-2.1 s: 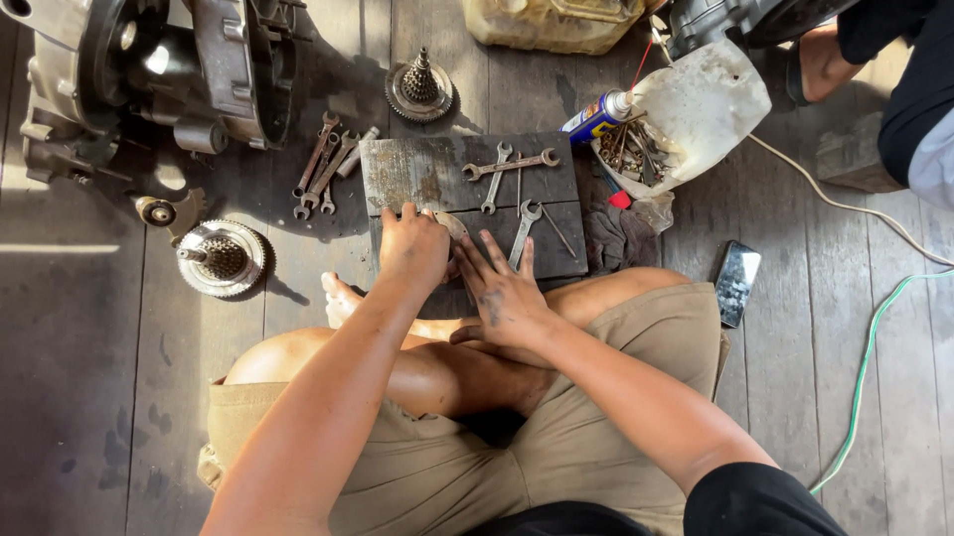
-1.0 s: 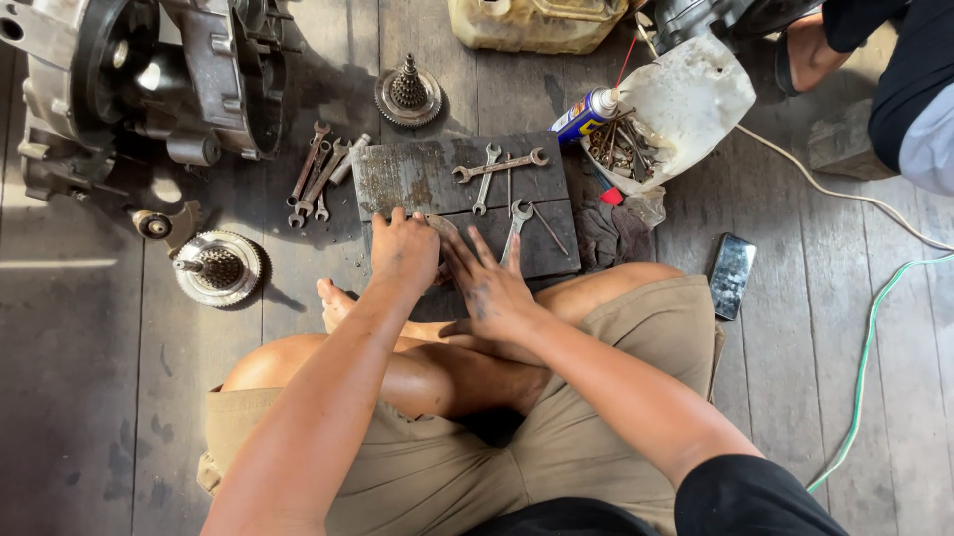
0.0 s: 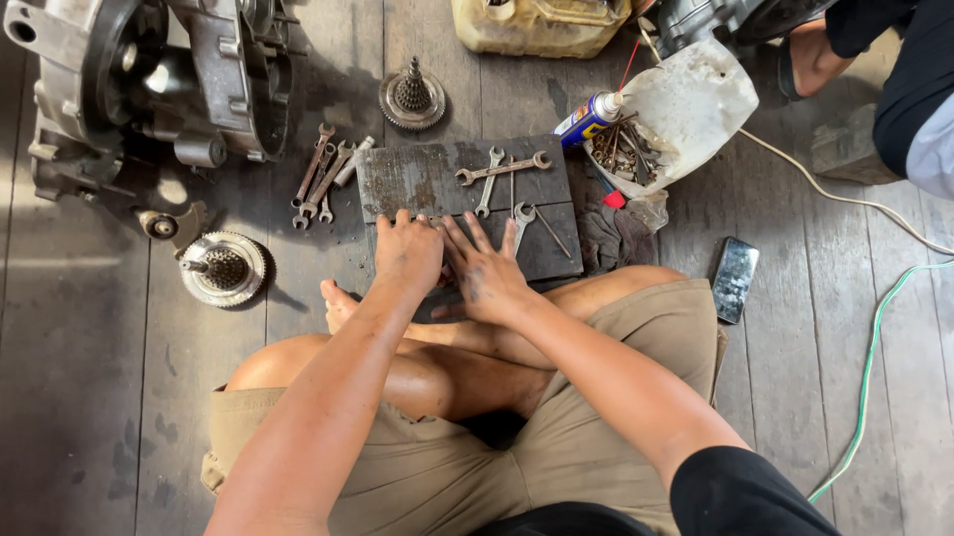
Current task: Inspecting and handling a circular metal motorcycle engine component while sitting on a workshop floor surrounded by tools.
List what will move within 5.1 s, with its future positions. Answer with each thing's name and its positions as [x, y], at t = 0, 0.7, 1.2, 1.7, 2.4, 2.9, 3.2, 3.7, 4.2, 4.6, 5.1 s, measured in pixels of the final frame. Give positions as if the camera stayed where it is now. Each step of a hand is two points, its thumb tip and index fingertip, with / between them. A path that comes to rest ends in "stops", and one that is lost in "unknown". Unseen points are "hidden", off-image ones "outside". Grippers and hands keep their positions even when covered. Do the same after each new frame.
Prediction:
left hand: [429, 243]/[429, 242] [425, 243]/[426, 242] [434, 246]/[428, 241] [431, 253]/[432, 243] [431, 251]/[430, 227] [425, 272]/[427, 222] [421, 264]/[425, 224] [418, 274]/[415, 218] [421, 270]/[420, 220] [423, 269]/[428, 221] [424, 283]/[431, 225]
right hand: [437, 317]/[443, 232] [436, 291]/[436, 218] [452, 312]/[452, 242] [458, 308]/[454, 234] [448, 346]/[448, 271] [453, 335]/[460, 254] [445, 330]/[454, 251] [442, 316]/[451, 238] [444, 337]/[449, 257] [459, 331]/[455, 251] [451, 338]/[448, 258]

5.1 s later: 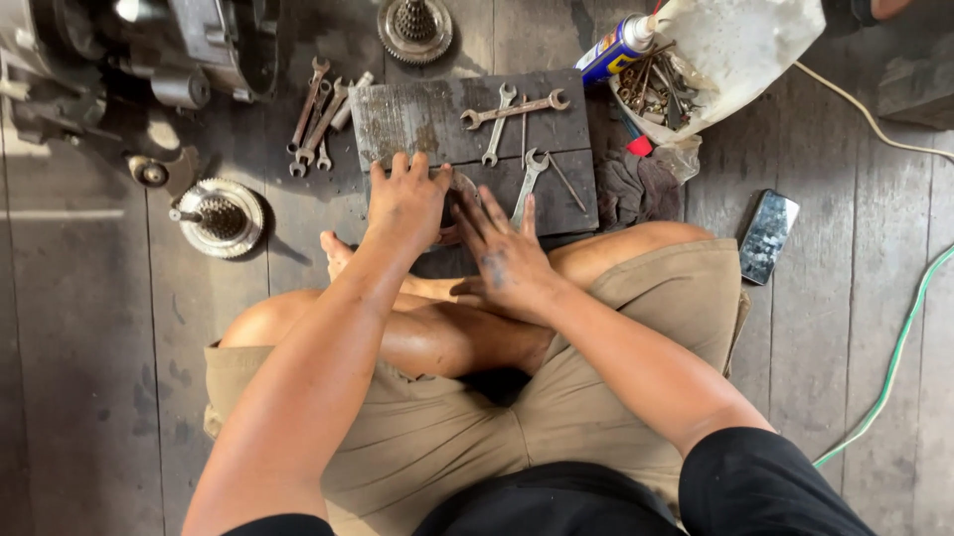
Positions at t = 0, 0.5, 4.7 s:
flat metal ring plate: [446, 207] [443, 207] [461, 195]
reddish-brown sandpaper strip: [450, 235] hidden [480, 207]

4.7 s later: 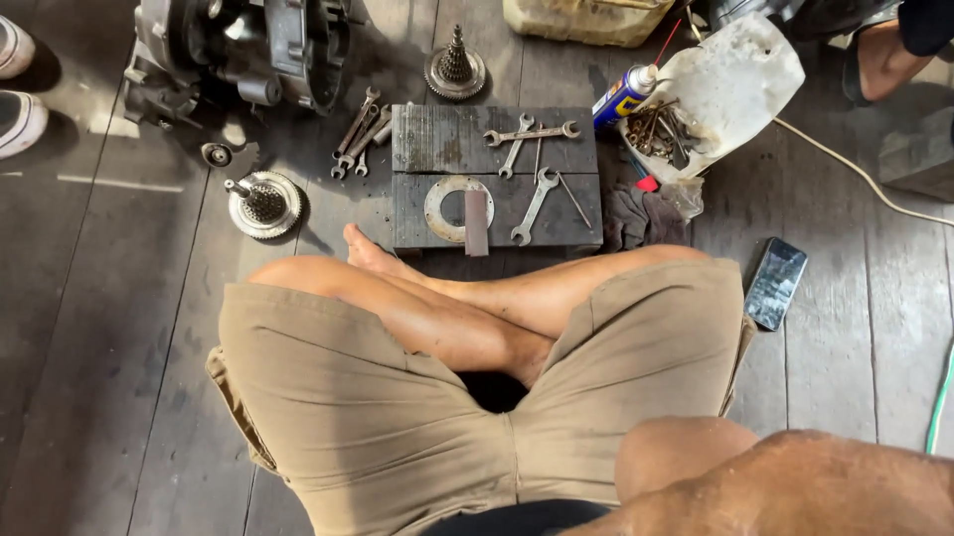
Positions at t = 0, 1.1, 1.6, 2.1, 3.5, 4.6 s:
flat metal ring plate: [458, 208] [458, 208] [458, 208] [458, 208] [440, 192] [438, 187]
reddish-brown sandpaper strip: [475, 222] [475, 222] [475, 222] [458, 218] [450, 215] [450, 208]

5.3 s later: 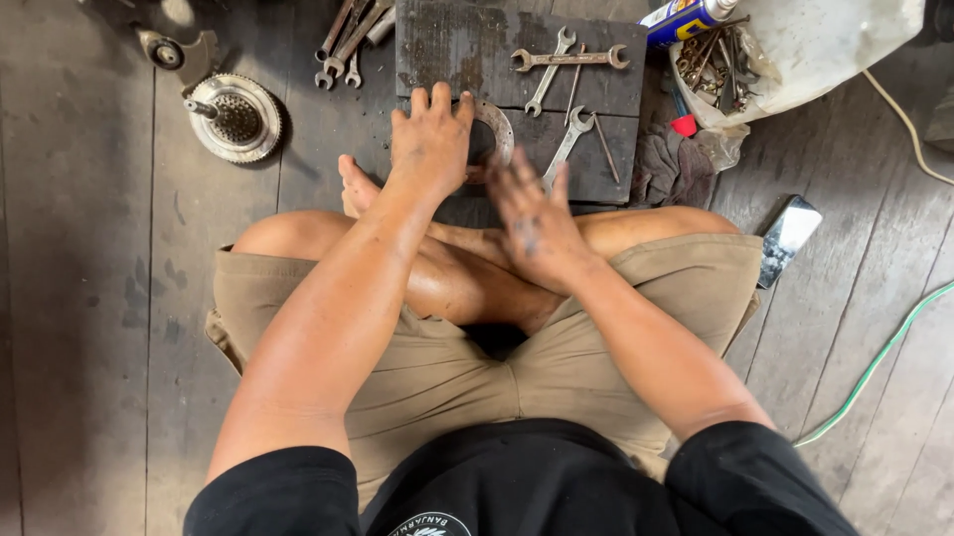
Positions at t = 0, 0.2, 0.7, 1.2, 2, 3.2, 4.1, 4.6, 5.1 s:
left hand: [442, 154]/[455, 94] [447, 152]/[454, 95] [449, 154]/[455, 106] [455, 155]/[466, 103] [453, 152]/[451, 112] [459, 155]/[455, 106] stops
right hand: [494, 226]/[495, 161] [494, 228]/[497, 163] [513, 208]/[504, 157] [486, 238]/[497, 174] [497, 225]/[496, 163] [482, 242]/[494, 164] [485, 229]/[498, 153] [483, 232]/[501, 150] [476, 238]/[503, 159]

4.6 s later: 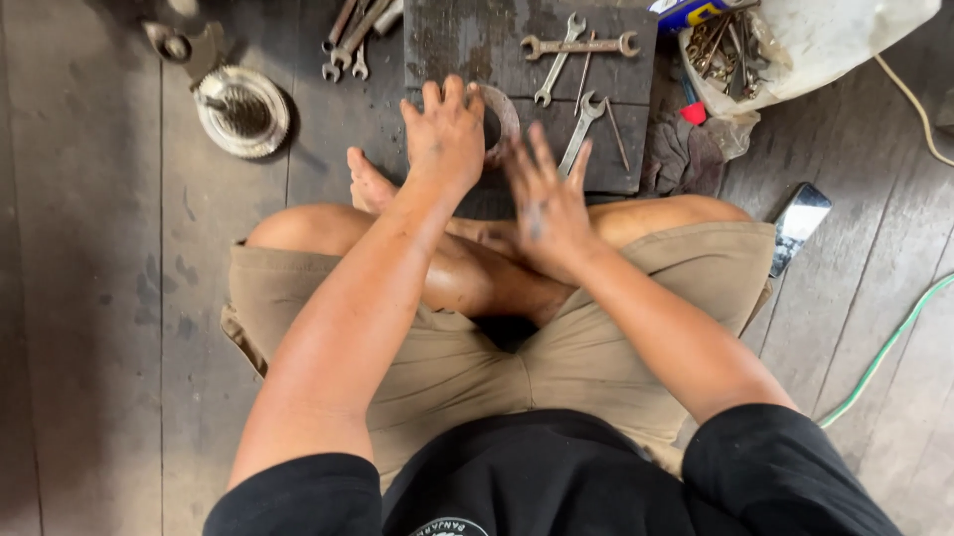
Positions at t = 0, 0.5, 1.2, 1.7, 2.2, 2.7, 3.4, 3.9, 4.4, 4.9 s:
left hand: [461, 134]/[462, 88] [461, 134]/[461, 87] [458, 137]/[461, 87] [459, 136]/[462, 85] [457, 143]/[461, 85] [463, 145]/[462, 85] [459, 140]/[461, 88] [458, 140]/[464, 90] [466, 144]/[445, 100] [459, 134]/[445, 104]
right hand: [489, 220]/[509, 136] [483, 227]/[510, 146] [480, 224]/[499, 148] [470, 240]/[497, 149] [477, 237]/[499, 156] [477, 238]/[497, 155] [473, 236]/[491, 152] [479, 241]/[498, 162] [513, 216]/[505, 146] [474, 227]/[501, 144]

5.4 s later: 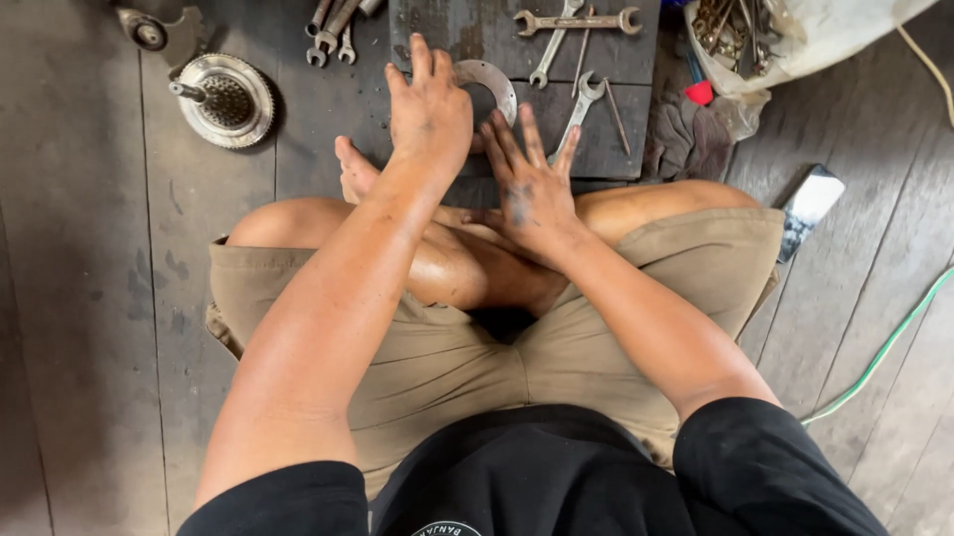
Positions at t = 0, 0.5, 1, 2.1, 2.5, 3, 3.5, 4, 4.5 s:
right hand: [464, 223]/[490, 131] [468, 224]/[491, 131] [466, 214]/[492, 123] [472, 204]/[490, 126] [487, 196]/[496, 123] [465, 212]/[486, 131] [464, 207]/[485, 131] [464, 207]/[480, 136] [474, 208]/[492, 133]

